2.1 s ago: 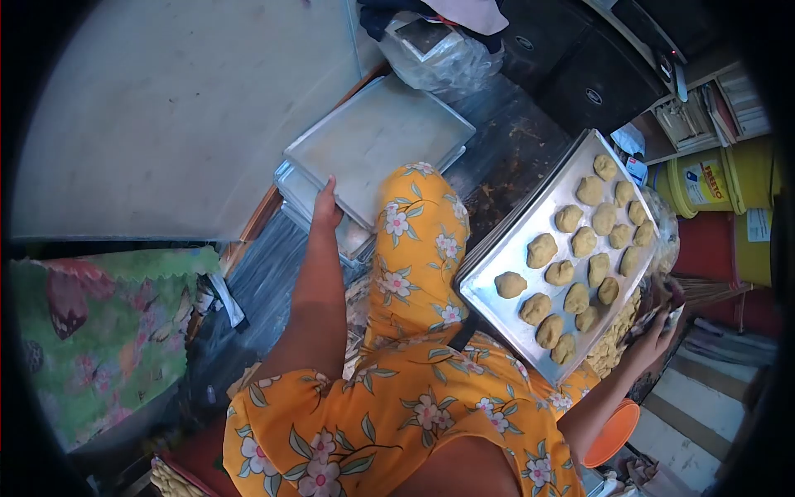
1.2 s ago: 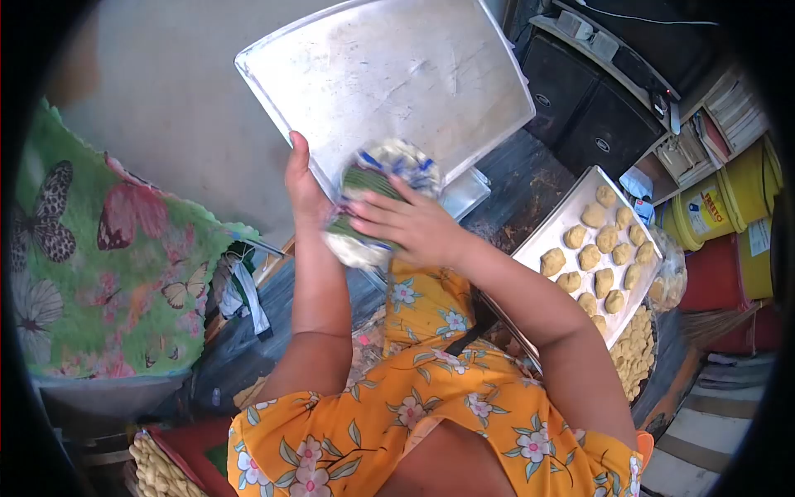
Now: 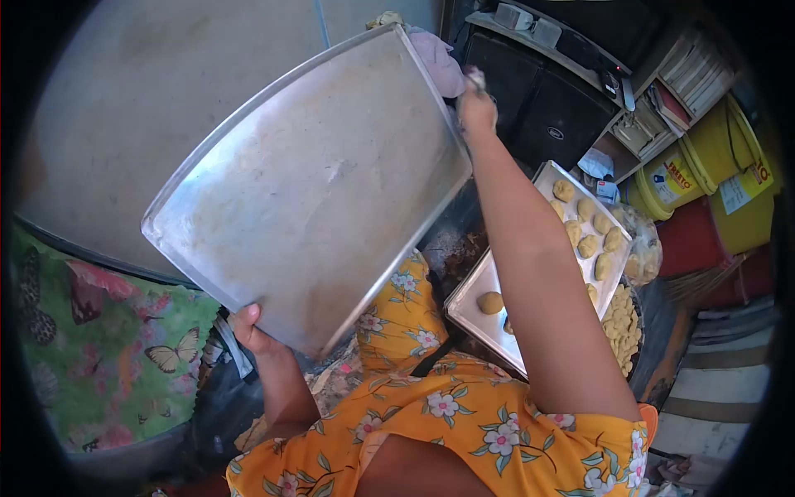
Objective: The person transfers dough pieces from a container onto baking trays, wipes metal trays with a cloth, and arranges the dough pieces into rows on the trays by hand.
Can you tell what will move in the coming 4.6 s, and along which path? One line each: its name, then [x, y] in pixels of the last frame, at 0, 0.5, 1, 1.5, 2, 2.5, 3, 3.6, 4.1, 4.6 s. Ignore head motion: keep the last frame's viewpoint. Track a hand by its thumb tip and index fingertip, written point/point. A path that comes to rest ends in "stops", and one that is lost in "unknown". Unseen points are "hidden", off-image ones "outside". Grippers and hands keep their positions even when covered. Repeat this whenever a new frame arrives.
empty metal baking tray: [311, 193] [399, 175] [379, 136] [331, 171] [335, 153] [340, 164] [308, 189] [317, 175] [320, 178] [355, 146]
multicolored wiping cloth: [475, 81] [522, 145] [501, 144] [404, 168] [334, 245] [292, 190] [412, 77] [361, 158] [409, 124] [234, 106]
left hand: [251, 310]/[249, 269] [331, 243]/[302, 204] [266, 200]/[297, 164] [239, 264]/[264, 218] [252, 251]/[283, 217] [293, 259]/[278, 217] [249, 301]/[244, 250] [253, 279]/[256, 235] [261, 275]/[263, 229] [248, 275]/[247, 232]
right hand: [465, 82]/[466, 93] [510, 126]/[501, 128] [476, 165]/[488, 143] [395, 181]/[396, 154] [314, 273]/[284, 249] [285, 209]/[258, 184] [390, 88]/[406, 75] [366, 162]/[369, 140] [389, 159]/[390, 126] [180, 154]/[165, 145]

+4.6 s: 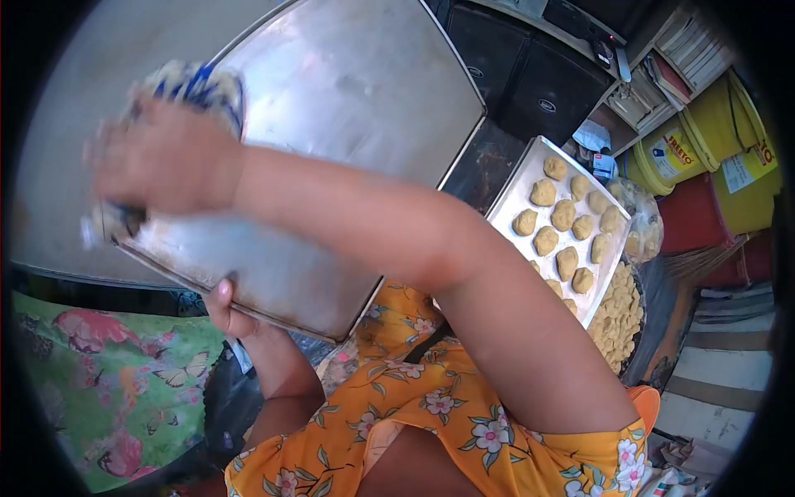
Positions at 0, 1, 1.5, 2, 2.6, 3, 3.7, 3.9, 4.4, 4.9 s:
empty metal baking tray: [317, 143] [254, 164] [448, 190] [551, 256] [548, 264] [552, 264] [544, 261] [544, 259] [560, 261] [634, 364]
left hand: [220, 290]/[216, 245] [227, 271]/[197, 237] [419, 306]/[460, 293] [473, 249]/[467, 227] [480, 264]/[474, 231] [482, 260]/[478, 227] [476, 244]/[469, 230] [489, 239]/[479, 229] [502, 230]/[501, 223] [640, 336]/[630, 324]
right hand: [129, 192]/[116, 186] [385, 98]/[411, 80] [502, 141]/[481, 137] [610, 285]/[627, 271] [653, 272]/[682, 256] [554, 238]/[579, 217] [597, 294]/[593, 290] [601, 292]/[594, 290] [613, 295]/[607, 291] [658, 403]/[655, 398]

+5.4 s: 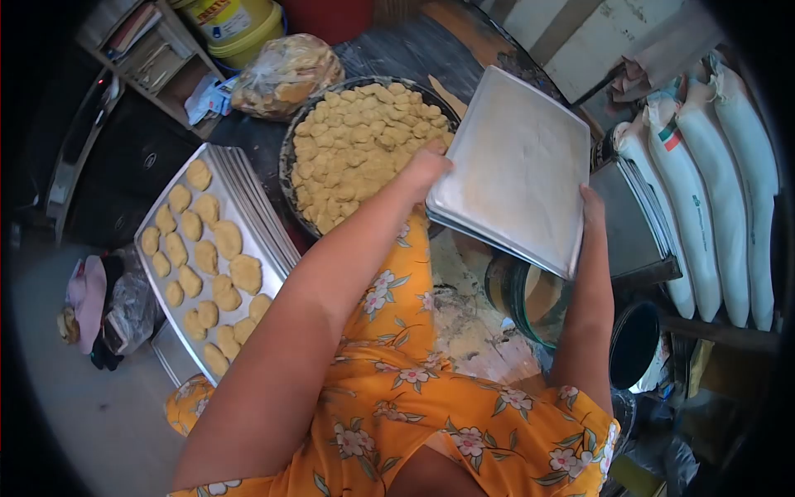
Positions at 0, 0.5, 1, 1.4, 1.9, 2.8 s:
empty metal baking tray: [515, 168] [531, 161] stops
left hand: [458, 163]/[441, 142] [465, 217]/[450, 192] [484, 283]/[491, 254] [210, 250]/[203, 220] [161, 321]/[181, 300] [154, 293]/[175, 271]
right hand: [582, 183]/[577, 184] [605, 194]/[621, 194] [620, 337]/[624, 348] [436, 256]/[440, 229] [307, 266]/[298, 277] [305, 269]/[302, 272]

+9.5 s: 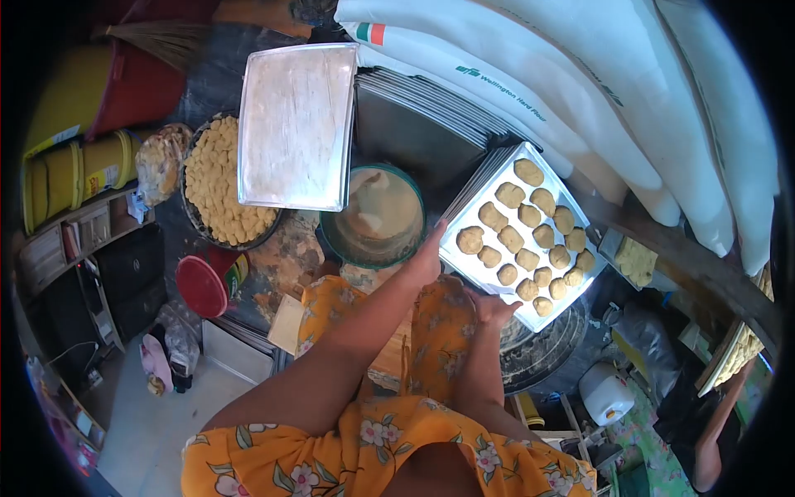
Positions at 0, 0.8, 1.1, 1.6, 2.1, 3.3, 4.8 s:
empty metal baking tray: [297, 127] [297, 127] [297, 127] [297, 127] [297, 127] [282, 140] [202, 212]
left hand: [447, 233]/[451, 219] [311, 265]/[322, 265] [271, 268]/[289, 267] [215, 307]/[230, 299] [184, 343]/[192, 338] [209, 240]/[213, 232] [197, 290]/[203, 283]
right hand: [526, 303]/[499, 279] [517, 289]/[502, 270] [459, 257]/[449, 248] [278, 307]/[280, 292] [270, 281]/[276, 272] [228, 197]/[229, 179] [229, 216]/[238, 207]

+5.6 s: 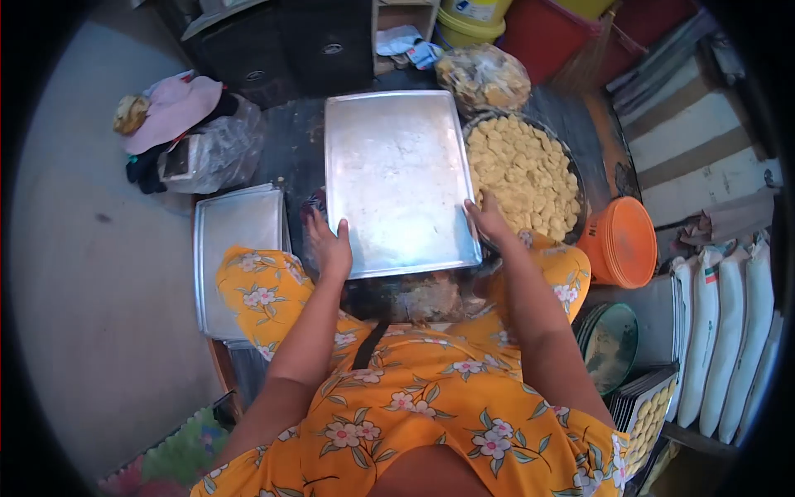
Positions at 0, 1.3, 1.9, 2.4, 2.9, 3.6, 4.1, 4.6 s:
empty metal baking tray: [400, 181] [379, 165] stops
handful of dough pieces: hidden [505, 187] [509, 197] [509, 197] [511, 191] [477, 118] [403, 178] [394, 178]
left hand: [342, 223]/[315, 211] [512, 187]/[493, 186] [515, 207]/[504, 188] [512, 211]/[504, 191] [505, 193]/[504, 181] [472, 128]/[465, 94] [380, 178]/[370, 159] [347, 108]/[340, 106]
right hand: [467, 199]/[480, 188] [508, 201]/[513, 180] [514, 214]/[515, 197] [511, 208]/[512, 191] [513, 198]/[517, 179] [486, 129]/[486, 93] [422, 162]/[412, 134] [385, 101]/[379, 88]

